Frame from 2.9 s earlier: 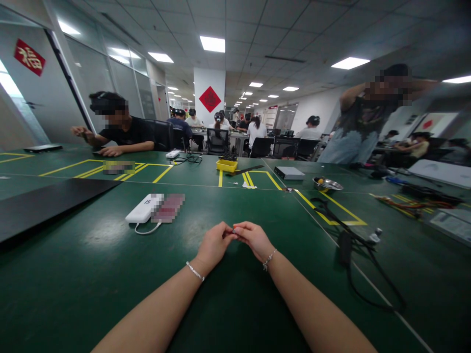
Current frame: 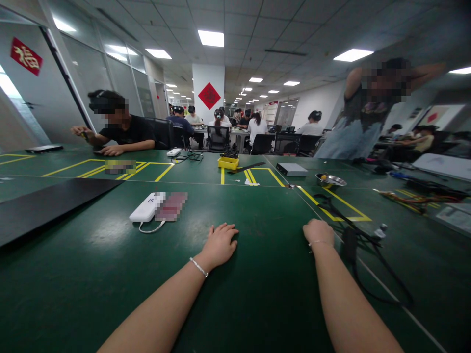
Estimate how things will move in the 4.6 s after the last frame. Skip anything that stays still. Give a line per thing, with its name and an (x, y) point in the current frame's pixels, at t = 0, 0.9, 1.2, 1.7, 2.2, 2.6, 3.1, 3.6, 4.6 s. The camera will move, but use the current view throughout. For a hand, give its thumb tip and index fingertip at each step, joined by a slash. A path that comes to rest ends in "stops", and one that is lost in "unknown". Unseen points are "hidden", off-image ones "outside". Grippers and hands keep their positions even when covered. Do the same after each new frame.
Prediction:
small red plastic piece: (311, 227) (311, 227) (289, 227) (242, 229) stops
left hand: (235, 242)/(239, 233) (236, 229)/(236, 227) (236, 231)/(236, 230) (238, 236)/(240, 231) (239, 237)/(234, 232) (238, 230)/(239, 227) (233, 224)/(238, 225) (239, 235)/(236, 231) (236, 236)/(233, 232)
right hand: (308, 226)/(309, 227) (277, 220)/(278, 212) (306, 227)/(303, 227) (243, 230)/(242, 226) (241, 234)/(243, 229) (245, 225)/(244, 224) (243, 231)/(243, 227) (244, 226)/(244, 225) (244, 228)/(241, 223)

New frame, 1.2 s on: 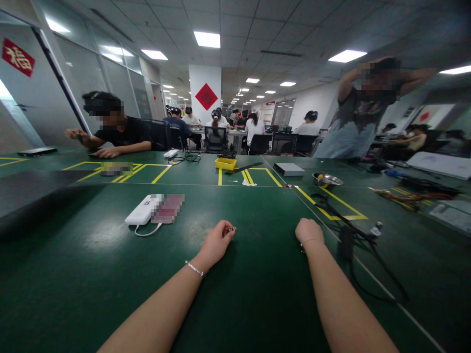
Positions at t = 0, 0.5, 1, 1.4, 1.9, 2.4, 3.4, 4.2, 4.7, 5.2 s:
small red plastic piece: (286, 228) (238, 231) stops
right hand: (303, 227)/(301, 227) (240, 231)/(240, 228) (238, 236)/(241, 230) (242, 226)/(241, 225) (241, 233)/(240, 228) (241, 227)/(241, 226) (241, 230)/(238, 225) (236, 229)/(234, 233) (240, 229)/(231, 228) (240, 230)/(233, 230)

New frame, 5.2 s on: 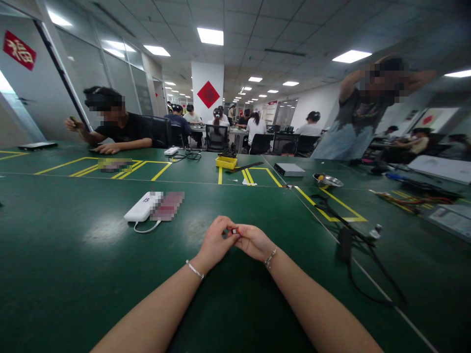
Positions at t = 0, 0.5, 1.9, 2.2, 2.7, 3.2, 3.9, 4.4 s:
small red plastic piece: (236, 230) hidden (306, 228) (306, 228) (306, 228) (306, 228) (306, 228) hidden
small silver metal part: (234, 231) hidden (305, 224) hidden hidden hidden (228, 230) hidden
left hand: (234, 235)/(236, 232) (233, 235)/(234, 225) (230, 241)/(233, 232) (230, 241)/(233, 232) (230, 242)/(233, 232) (230, 242)/(233, 232) (229, 227)/(233, 224) (230, 228)/(233, 226)
right hand: (239, 229)/(232, 229) (254, 217)/(249, 218) (263, 222)/(262, 216) (297, 222)/(308, 223) (305, 224)/(302, 223) (300, 218)/(298, 215) (261, 222)/(259, 212) unknown

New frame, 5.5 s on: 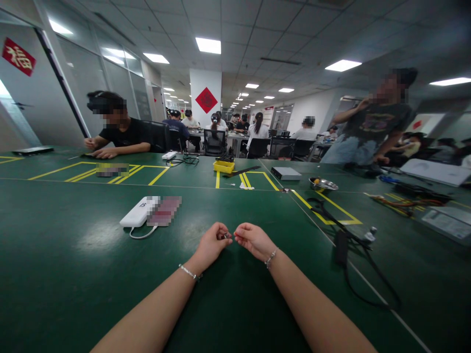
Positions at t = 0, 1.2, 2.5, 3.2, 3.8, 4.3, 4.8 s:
left hand: (232, 241)/(229, 233) (228, 238)/(231, 227) (230, 239)/(229, 231) (228, 235)/(227, 233) stops
right hand: (237, 231)/(239, 231) (238, 230)/(235, 227) (238, 227)/(237, 230) (235, 225)/(231, 231) (231, 231)/(225, 229) (231, 233)/(226, 232) (231, 232)/(227, 233)

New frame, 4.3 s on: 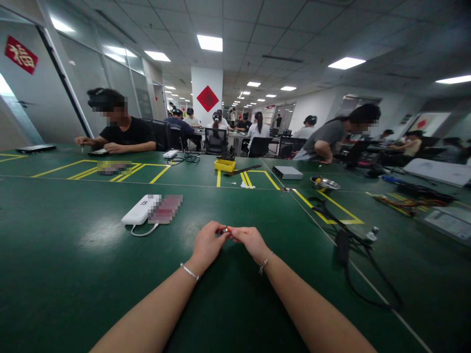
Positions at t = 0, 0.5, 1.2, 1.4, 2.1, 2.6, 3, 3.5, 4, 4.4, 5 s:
small red plastic piece: (229, 229) (229, 231) hidden hidden (307, 231) (307, 231) (307, 231) (307, 231) (307, 231) (307, 231) (277, 230)
small silver metal part: (226, 230) (227, 231) hidden hidden (306, 228) hidden hidden hidden hidden (229, 234) (232, 234)
left hand: (227, 233)/(226, 233) (229, 233)/(227, 233) (227, 237)/(229, 234) (226, 238)/(229, 236) (229, 241)/(230, 229) (230, 245)/(232, 235) (230, 246)/(232, 236) (230, 245)/(232, 236) (232, 235)/(233, 230) (229, 232)/(232, 226) (226, 228)/(228, 228)
right hand: (232, 231)/(227, 230) (232, 230)/(228, 231) (305, 223)/(303, 224) (306, 227)/(304, 228) (239, 238)/(235, 226) (279, 220)/(274, 215) (306, 233)/(299, 226) (303, 223)/(302, 221) (239, 234)/(235, 232) (242, 233)/(239, 222) (298, 230)/(295, 230)

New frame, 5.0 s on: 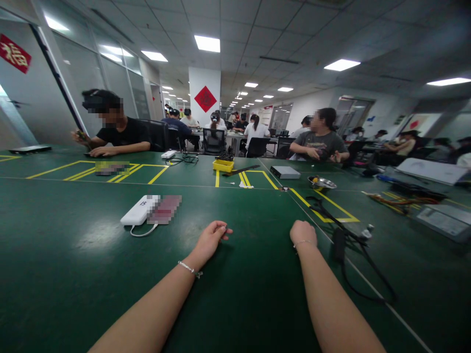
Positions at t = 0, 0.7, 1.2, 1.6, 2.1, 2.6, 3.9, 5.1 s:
small red plastic piece: (276, 229) (238, 229) (235, 224) (236, 227) stops
left hand: (226, 227)/(227, 227) (233, 233)/(234, 230) (234, 236)/(231, 231) (228, 226)/(233, 230) (231, 230)/(231, 229) (234, 235)/(228, 231) (234, 236)/(232, 229) (233, 238)/(226, 233)
right hand: (296, 228)/(294, 228) (239, 224)/(239, 227) (238, 227)/(238, 222) (239, 225)/(237, 224) (243, 220)/(239, 223) (238, 228)/(237, 224) (243, 222)/(239, 223) (239, 230)/(238, 224)

